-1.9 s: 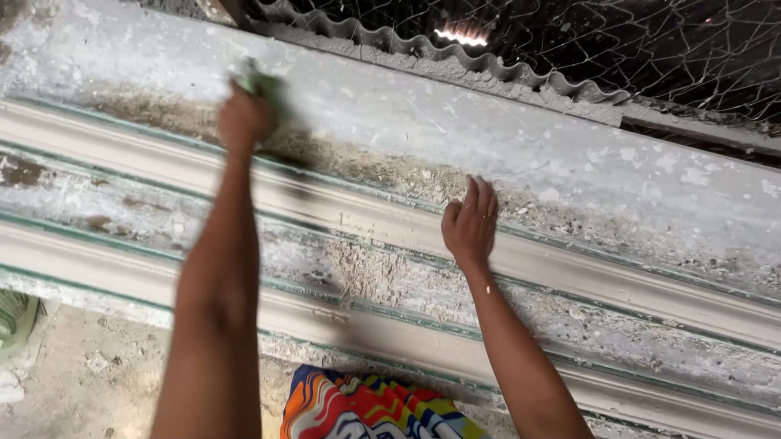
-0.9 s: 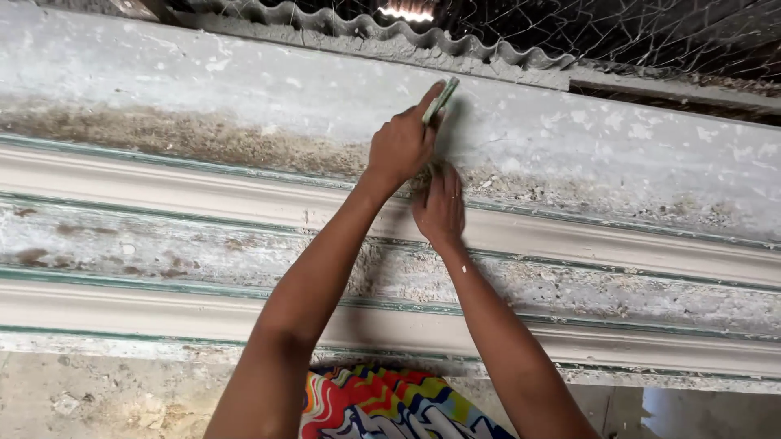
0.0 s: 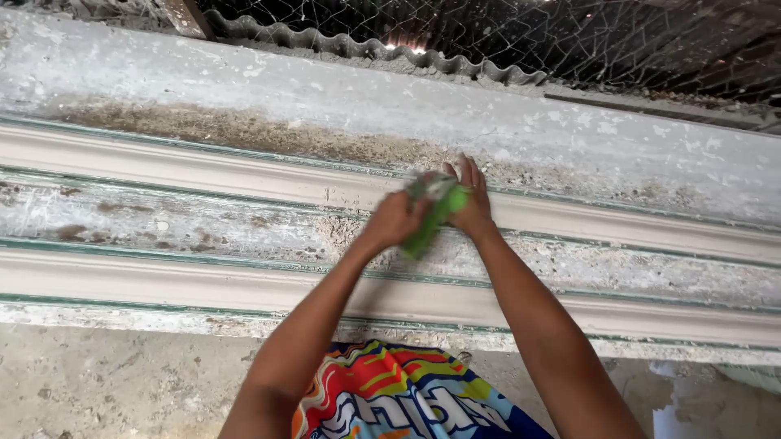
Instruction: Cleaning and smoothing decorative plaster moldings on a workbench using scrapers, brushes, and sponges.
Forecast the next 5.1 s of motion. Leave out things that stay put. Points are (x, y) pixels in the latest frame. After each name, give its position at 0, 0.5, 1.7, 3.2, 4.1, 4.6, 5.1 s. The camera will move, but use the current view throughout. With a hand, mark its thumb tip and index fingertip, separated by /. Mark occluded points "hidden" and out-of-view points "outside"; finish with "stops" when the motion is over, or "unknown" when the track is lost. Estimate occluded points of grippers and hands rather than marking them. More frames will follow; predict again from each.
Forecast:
green hand brush: (433, 210) (302, 180) (279, 259) (441, 336) (552, 351) (502, 303) (313, 282)
left hand: (428, 199)/(422, 204) (322, 199)/(302, 180) (271, 248)/(273, 256) (450, 354)/(438, 340) (542, 366)/(532, 344) (510, 306)/(492, 293) (297, 269)/(279, 263)
right hand: (439, 191)/(446, 165) (454, 262)/(467, 242) (513, 312)/(518, 296) (541, 333)/(511, 332) (598, 339)/(581, 331) (635, 318)/(653, 312) (549, 275)/(545, 278)

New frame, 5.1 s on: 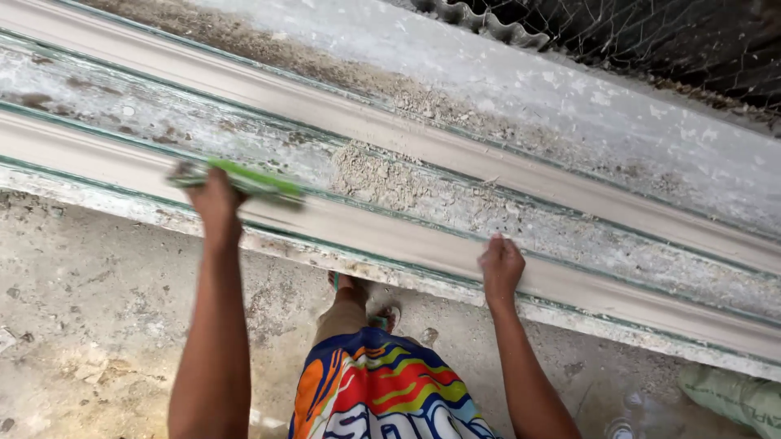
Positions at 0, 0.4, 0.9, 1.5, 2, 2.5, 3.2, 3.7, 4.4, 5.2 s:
green hand brush: (242, 183) (411, 218) (397, 210) (368, 176) (247, 137) (254, 145) (257, 141) (314, 159) (334, 164) (409, 139)
left hand: (222, 158)/(211, 156) (397, 200)/(402, 207) (398, 196)/(369, 167) (386, 188)/(356, 165) (231, 141)/(204, 124) (234, 151)/(209, 134) (236, 146)/(214, 132) (326, 160)/(295, 143) (345, 165)/(328, 151) (418, 152)/(399, 119)
right hand: (490, 239)/(487, 243) (458, 202)/(461, 188) (451, 205)/(463, 186) (445, 205)/(460, 183) (442, 203)/(457, 182) (328, 187)/(328, 171) (340, 187)/(342, 177) (413, 182)/(416, 181) (441, 183)/(449, 170) (457, 128)/(462, 115)

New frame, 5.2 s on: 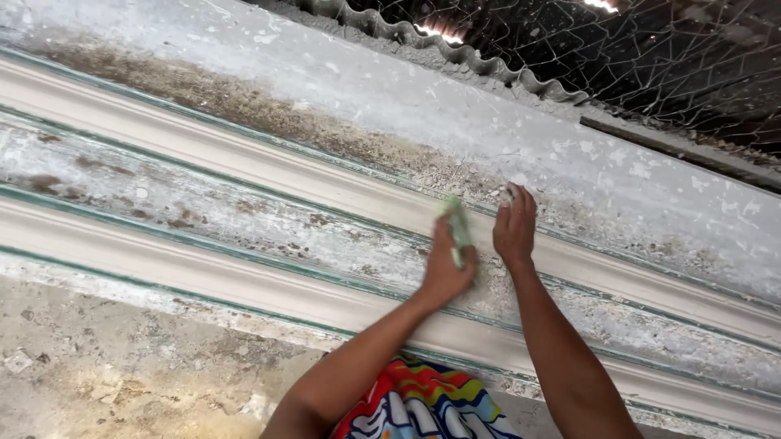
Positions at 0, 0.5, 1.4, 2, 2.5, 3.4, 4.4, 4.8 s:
green hand brush: (458, 229) (240, 136) (475, 208) (429, 149) (376, 135) (543, 171) (667, 188) (418, 161)
left hand: (467, 246)/(446, 206) (203, 105)/(185, 114) (486, 210)/(454, 175) (457, 165)/(438, 148) (377, 123)/(352, 101) (557, 187)/(529, 166) (645, 203)/(663, 167) (432, 157)/(424, 145)
right hand: (504, 203)/(508, 186) (503, 198)/(509, 182) (505, 202)/(508, 186) (505, 203)/(512, 185) (598, 219)/(606, 206) (599, 219)/(611, 197) (590, 225)/(619, 202) (610, 224)/(621, 206)

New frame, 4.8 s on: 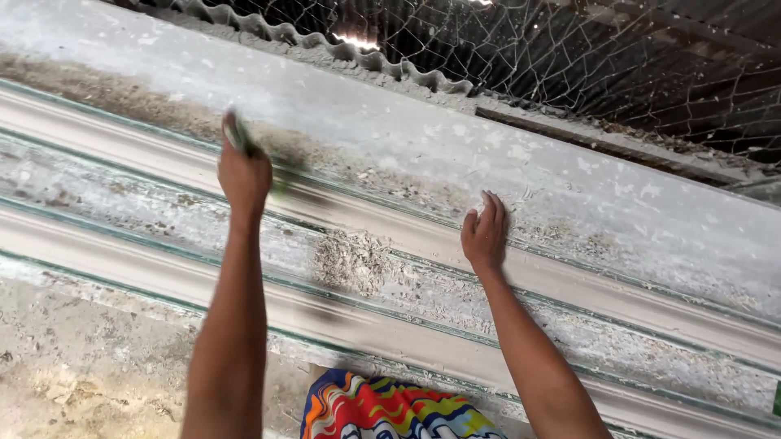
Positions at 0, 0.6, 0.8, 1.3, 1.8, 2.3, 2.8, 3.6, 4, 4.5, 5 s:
green hand brush: (245, 141) (264, 167) (244, 221) (268, 210) (393, 268) (420, 282) (288, 260) (371, 301) (146, 269) (399, 365) (218, 347)
left hand: (255, 136)/(257, 127) (258, 171)/(226, 145) (243, 223)/(217, 201) (260, 222)/(236, 199) (382, 270)/(371, 246) (411, 276)/(387, 247) (297, 261)/(248, 240) (376, 296)/(348, 277) (123, 284)/(148, 262) (389, 363)/(396, 316) (209, 359)/(178, 341)
right hand: (473, 211)/(485, 192) (538, 256)/(536, 257) (552, 289)/(534, 288) (454, 290)/(466, 268) (462, 304)/(470, 279) (460, 304)/(465, 279) (453, 301)/(459, 279) (478, 323)/(469, 318) (497, 394)/(496, 385) (448, 380)/(451, 371) (491, 409)/(479, 414)

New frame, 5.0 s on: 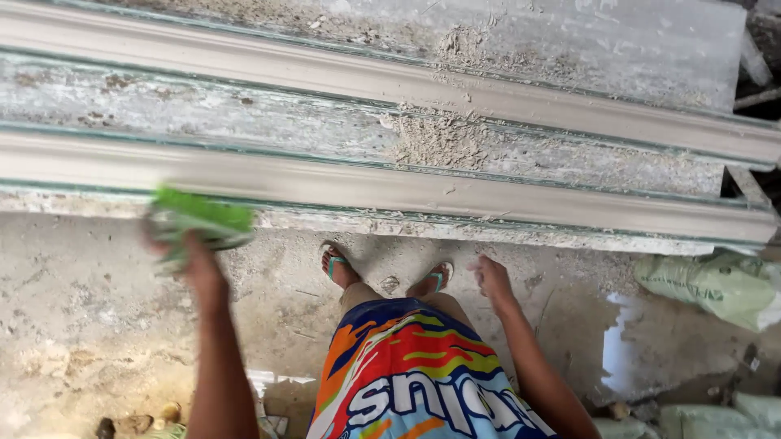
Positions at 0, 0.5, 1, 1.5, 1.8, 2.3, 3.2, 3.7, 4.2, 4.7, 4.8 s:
green hand brush: (199, 221) (434, 229) (567, 272) (497, 243) (508, 245) (508, 213) (471, 172) (496, 177) (330, 121) (331, 81) (293, 100)
left hand: (192, 230)/(149, 218) (424, 254)/(415, 217) (552, 267)/(544, 237) (509, 256)/(480, 236) (502, 254)/(483, 223) (514, 226)/(495, 206) (461, 165)/(450, 153) (489, 166)/(471, 140) (319, 117)/(287, 115) (324, 91)/(298, 71) (313, 110)/(300, 100)
right hand: (482, 257)/(472, 268) (507, 242)/(486, 246) (551, 248)/(524, 253) (561, 252)/(538, 251) (562, 253)/(543, 246) (544, 239)/(532, 231) (509, 156)/(512, 144) (513, 150)/(519, 130) stops

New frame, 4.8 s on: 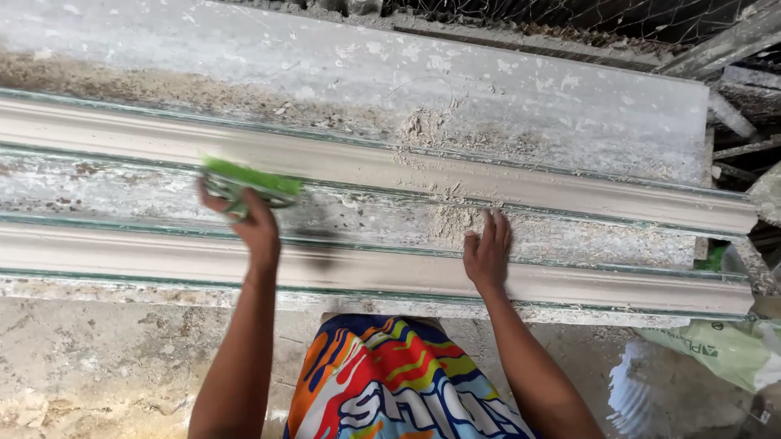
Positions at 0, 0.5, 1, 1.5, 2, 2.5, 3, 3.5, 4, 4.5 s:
green hand brush: (248, 187) (361, 168) (475, 207) (386, 162) (284, 97) (463, 108) (506, 135) (408, 48) (497, 61) (561, 139)
left hand: (267, 196)/(257, 184) (345, 182)/(319, 154) (463, 192)/(449, 161) (388, 149)/(352, 141) (285, 92)/(258, 61) (463, 97)/(447, 63) (502, 152)/(500, 115) (417, 57)/(393, 46) (497, 80)/(491, 72) (563, 152)/(554, 114)
right hand: (470, 232)/(487, 210) (474, 234)/(491, 212) (468, 241)/(489, 214) (469, 238)/(487, 215) (471, 238)/(488, 216) (520, 241)/(539, 220) (547, 155)/(558, 133) (552, 153)/(566, 130) (545, 161)/(564, 137) (555, 171)/(565, 142)

